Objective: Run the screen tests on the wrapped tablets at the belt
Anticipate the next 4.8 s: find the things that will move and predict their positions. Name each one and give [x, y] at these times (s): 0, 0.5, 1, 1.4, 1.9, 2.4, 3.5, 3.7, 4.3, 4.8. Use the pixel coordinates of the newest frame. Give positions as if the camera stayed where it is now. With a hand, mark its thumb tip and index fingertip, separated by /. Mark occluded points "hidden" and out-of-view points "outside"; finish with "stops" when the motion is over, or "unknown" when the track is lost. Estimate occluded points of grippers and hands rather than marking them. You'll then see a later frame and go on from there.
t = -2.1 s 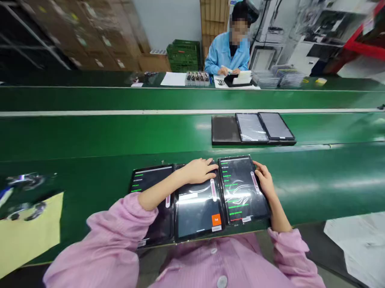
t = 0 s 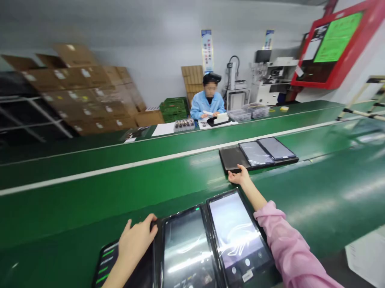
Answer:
black tray with three wrapped tablets: [188, 252] [183, 218] [179, 190] [187, 173] stops
black tray with two wrapped tablets: [257, 155] [269, 153] [269, 182] [269, 212] [262, 216] [173, 258] [181, 255] [176, 256] stops
right hand: [237, 165]/[232, 168] [245, 162]/[242, 164] unknown

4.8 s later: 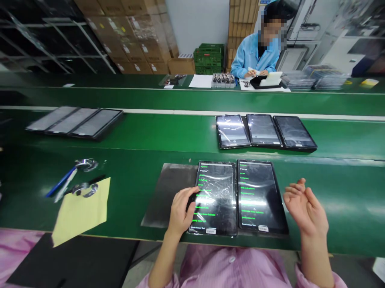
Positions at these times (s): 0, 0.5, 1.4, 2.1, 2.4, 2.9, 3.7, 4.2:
left hand: [193, 200]/[198, 189] [195, 202]/[202, 190] [233, 190]/[236, 172] [219, 167]/[222, 170] [222, 166]/[221, 168] [227, 161]/[218, 167] [227, 157]/[215, 161] [227, 159]/[217, 164]
right hand: [308, 186]/[296, 187] [261, 195]/[252, 198] [264, 165]/[257, 165] [282, 160]/[268, 166] [273, 162]/[262, 167] [262, 151]/[255, 162] [265, 162]/[265, 160] [267, 162]/[267, 160]

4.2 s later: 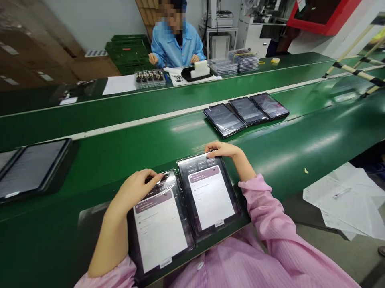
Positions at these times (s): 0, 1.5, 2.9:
left hand: [164, 173]/[158, 181] [163, 179]/[154, 181] [165, 214]/[172, 203]
right hand: [206, 159]/[209, 156] [206, 156]/[210, 157] [221, 188]/[216, 180]

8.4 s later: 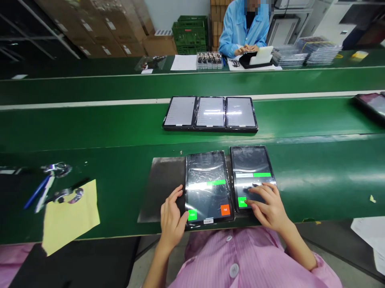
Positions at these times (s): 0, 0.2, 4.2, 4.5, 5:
black tray with two wrapped tablets: [207, 188] [207, 188] [273, 120] [279, 119] [316, 108]
black tray with three wrapped tablets: [211, 114] [211, 114] hidden hidden [225, 179]
right hand: [256, 201]/[246, 203] [251, 203]/[243, 206] [326, 91]/[318, 100] unknown

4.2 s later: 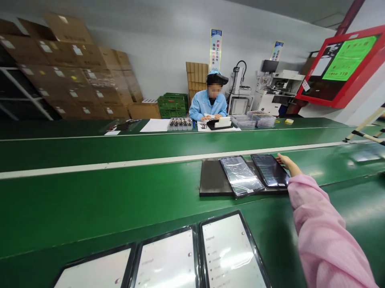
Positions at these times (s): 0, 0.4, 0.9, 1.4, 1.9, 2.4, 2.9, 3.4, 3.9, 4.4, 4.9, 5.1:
black tray with two wrapped tablets: [244, 176] [248, 181] [273, 211] stops

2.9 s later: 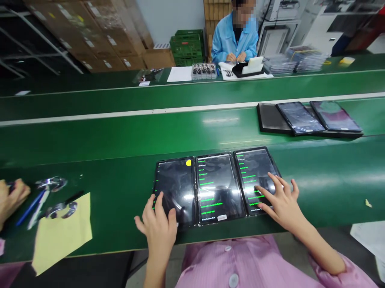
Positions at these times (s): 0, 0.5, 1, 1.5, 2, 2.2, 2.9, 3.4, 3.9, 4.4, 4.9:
left hand: [171, 208]/[161, 192] [165, 206]/[154, 191] [178, 187]/[175, 188] [116, 219]/[138, 205] [146, 218]/[152, 207] [151, 221]/[154, 208] [151, 221]/[147, 199] [160, 204]/[156, 189] [155, 209]/[150, 194] [154, 202]/[151, 187] [194, 180]/[199, 161]
right hand: [257, 200]/[256, 188] [229, 208]/[228, 190] [252, 197]/[249, 178] [247, 188]/[248, 178] [211, 199]/[213, 182] [221, 194]/[224, 181] [288, 195]/[282, 192] [267, 198]/[262, 191] [217, 196]/[217, 183] [240, 188]/[240, 182] [217, 171]/[219, 162]

